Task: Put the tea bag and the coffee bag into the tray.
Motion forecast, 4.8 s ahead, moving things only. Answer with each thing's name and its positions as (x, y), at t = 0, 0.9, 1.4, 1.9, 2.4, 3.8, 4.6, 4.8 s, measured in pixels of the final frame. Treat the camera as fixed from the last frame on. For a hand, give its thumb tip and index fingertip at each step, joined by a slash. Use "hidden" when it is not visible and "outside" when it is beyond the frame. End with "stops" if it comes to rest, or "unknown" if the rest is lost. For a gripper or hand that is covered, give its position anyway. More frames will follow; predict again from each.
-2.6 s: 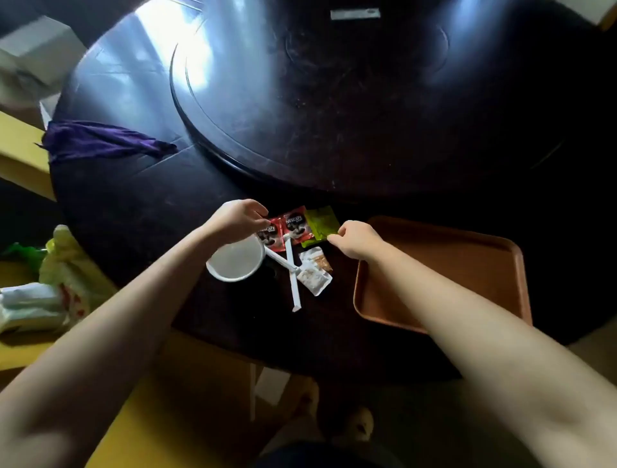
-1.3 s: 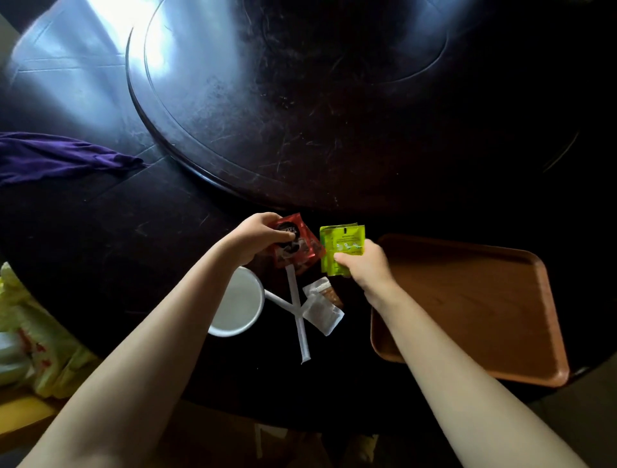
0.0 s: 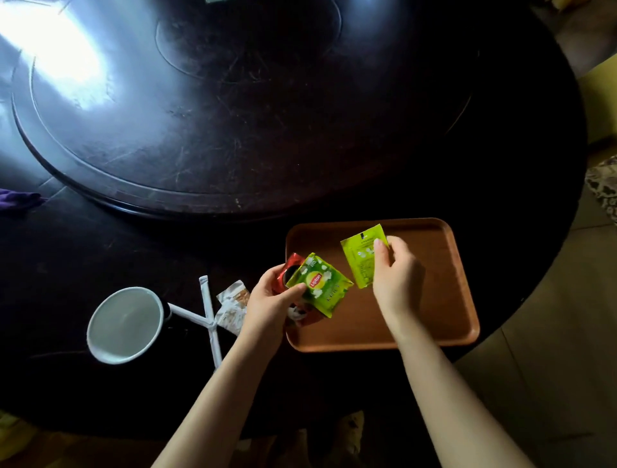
green Lipton tea bag: (364, 256) (322, 265) (319, 252) stops
green Lipton tea bag: (320, 284) (280, 279) (293, 273) (327, 271) (357, 253) stops
red Nescafe coffee bag: (290, 271) (252, 274) (266, 264) (299, 258) (297, 270) (391, 253) stops
red Nescafe coffee bag: (300, 311) (265, 311) (276, 302) (305, 296) (300, 299) (334, 290) (356, 281) (385, 279)
left hand: (306, 287)/(299, 266) (267, 285)/(261, 266) (280, 276)/(276, 256) (313, 270)/(308, 251) (296, 266)/(296, 255) (333, 278)/(335, 264) (354, 271)/(358, 254) (381, 266)/(387, 251)
right hand: (382, 238)/(379, 241) (326, 279)/(326, 260) (321, 269)/(324, 248) (332, 265)/(336, 257) (361, 248)/(369, 249) (398, 253)/(408, 244) (378, 270)/(381, 260) (389, 279)/(390, 274)

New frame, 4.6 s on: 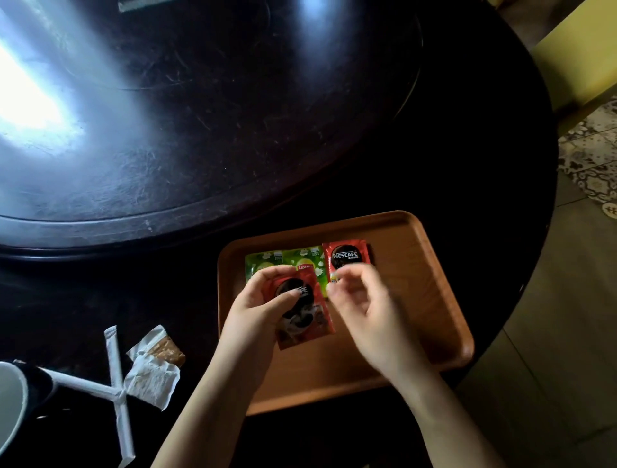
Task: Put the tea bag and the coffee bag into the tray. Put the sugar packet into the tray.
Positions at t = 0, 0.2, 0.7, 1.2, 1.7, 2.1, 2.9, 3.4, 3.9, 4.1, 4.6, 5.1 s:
red Nescafe coffee bag: (301, 306) (339, 297) (391, 256) (386, 259) (385, 259) (383, 256) (391, 260) stops
brown sugar packet: (159, 345) (159, 345) (159, 345) (159, 345) (159, 345) (159, 345) (153, 343) (161, 353) (173, 347) (177, 357) (177, 367) (164, 406)
brown sugar packet: (151, 380) (151, 380) (151, 380) (151, 380) (151, 380) (151, 380) (159, 375) (168, 374) (186, 373) (196, 381) (212, 372) (217, 376)
paper-wrapped straw: (120, 396) (120, 396) (120, 396) (120, 396) (120, 396) (120, 396) (101, 384) (112, 379) (139, 393) (136, 399) outside outside
paper-wrapped straw: (81, 384) (81, 384) (81, 384) (81, 384) (81, 384) (81, 384) (81, 384) (72, 382) (135, 348) (148, 354) (96, 393) (134, 409)
left hand: (299, 292)/(299, 269) (332, 280)/(336, 259) (355, 278)/(354, 254) (355, 280)/(353, 254) (352, 280)/(353, 256) (341, 272)/(337, 247) (121, 404)/(107, 412) (108, 393)/(117, 404) (123, 425)/(124, 421) (133, 428)/(133, 429) (145, 464)/(150, 456) (166, 452)/(179, 463)
right hand: (329, 286)/(334, 272) (346, 296)/(345, 289) (406, 252)/(409, 248) (374, 276)/(388, 239) (373, 273)/(388, 244) (370, 261)/(383, 240) (137, 374)/(162, 328) (157, 373)/(173, 348) (170, 373)/(174, 360) (182, 386)/(174, 365) (174, 367)/(173, 361) (151, 396)/(168, 377)

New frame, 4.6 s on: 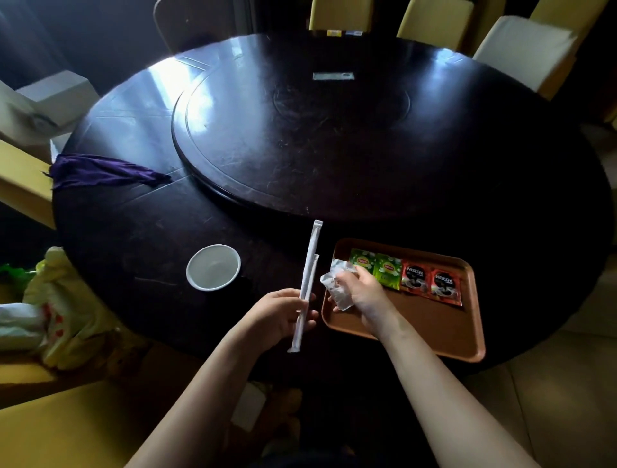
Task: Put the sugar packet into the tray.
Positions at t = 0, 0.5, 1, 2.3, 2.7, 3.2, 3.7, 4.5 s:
brown sugar packet: (341, 269) (355, 268) (357, 273) (352, 303) (357, 303) stops
brown sugar packet: (336, 290) (349, 287) (343, 288) (311, 286) (334, 288) (379, 301) (404, 302) (381, 312)
paper-wrapped straw: (306, 304) (310, 325) (320, 316) (300, 315) (322, 316) (345, 329) (335, 328) (315, 333)
paper-wrapped straw: (310, 264) (339, 268) (325, 263) (293, 274) (319, 274) (357, 278) (332, 289) (311, 295)
left hand: (309, 306)/(316, 301) (336, 295)/(341, 299) (350, 299)/(349, 288) (312, 290)/(315, 289) (335, 290)/(344, 294) (374, 305)/(376, 306) (344, 295)/(356, 305) (322, 305)/(333, 309)
right hand: (333, 272)/(332, 271) (335, 272)/(340, 270) (359, 271)/(346, 273) (355, 302)/(355, 293) (354, 281)/(355, 269) (376, 282)/(381, 286) (412, 294)/(410, 291) (388, 304)/(391, 300)

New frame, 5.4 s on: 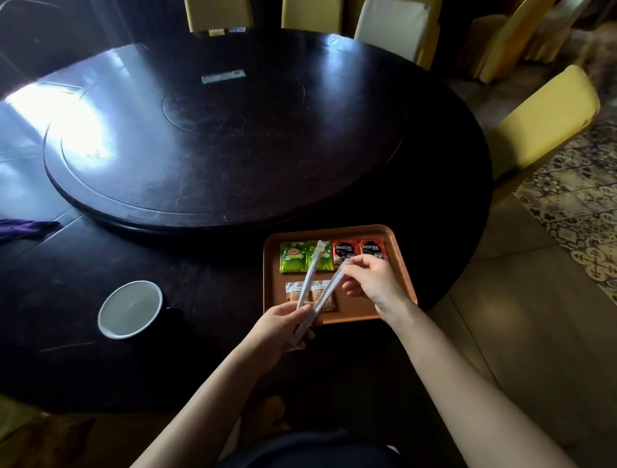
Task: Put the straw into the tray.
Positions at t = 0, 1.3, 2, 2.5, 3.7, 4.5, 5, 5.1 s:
paper-wrapped straw: (320, 303) (373, 279) (365, 281) stops
paper-wrapped straw: (309, 277) (279, 268) (280, 280) (288, 284) (358, 293) (366, 299) stops
left hand: (312, 305)/(322, 310) (284, 291)/(295, 287) (279, 296)/(296, 299) (286, 299)/(301, 295) (328, 299)/(332, 305) (268, 303)/(264, 295) stops
right hand: (343, 267)/(340, 267) (398, 273)/(397, 275) (389, 270)/(392, 271) (367, 280)/(362, 277) (391, 283)/(387, 281) (396, 282)/(396, 275) (376, 295)/(375, 293) (377, 295)/(376, 293)

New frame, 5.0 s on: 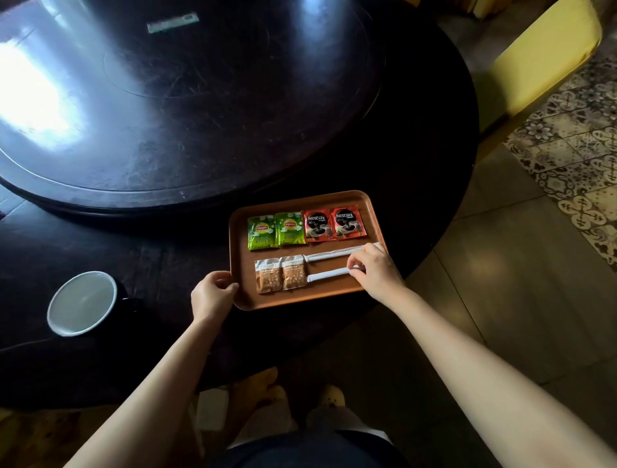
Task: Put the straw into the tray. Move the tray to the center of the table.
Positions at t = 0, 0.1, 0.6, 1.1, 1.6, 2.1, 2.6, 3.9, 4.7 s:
paper-wrapped straw: (342, 272) (342, 272) (279, 105) stops
brown plastic tray: (308, 249) (308, 249) (309, 249) (309, 251) (306, 257) (272, 194) (250, 120) (247, 97) (248, 98)
left hand: (236, 284)/(232, 276) (236, 285)/(232, 276) (236, 279)/(232, 271) (228, 286)/(240, 279) (224, 298)/(227, 283) (189, 235)/(198, 221) (171, 149)/(183, 139) (197, 119)/(200, 115) (80, 212)/(85, 211)
right hand: (351, 267)/(350, 266) (352, 267)/(350, 265) (393, 245)/(395, 241) (388, 258)/(385, 251) (389, 261)/(386, 250) (357, 197)/(355, 185) (324, 127)/(322, 117) (310, 97)/(306, 97) (196, 175)/(198, 172)

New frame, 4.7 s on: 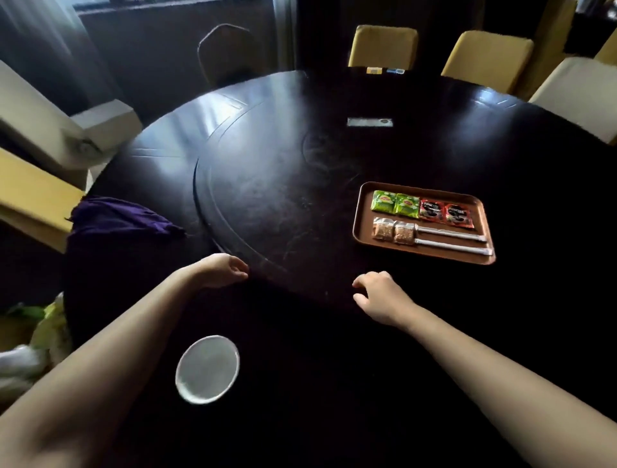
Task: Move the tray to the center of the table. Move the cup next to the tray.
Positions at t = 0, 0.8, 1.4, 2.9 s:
dark cup with white interior: (207, 370) (209, 368) (241, 336) (323, 192)
left hand: (245, 277)/(247, 273) (191, 349)/(181, 320) (193, 349)/(180, 317) (290, 246)/(278, 226)
right hand: (354, 293)/(354, 284) (228, 396)/(247, 394) (270, 346)/(272, 336) (345, 200)/(343, 200)

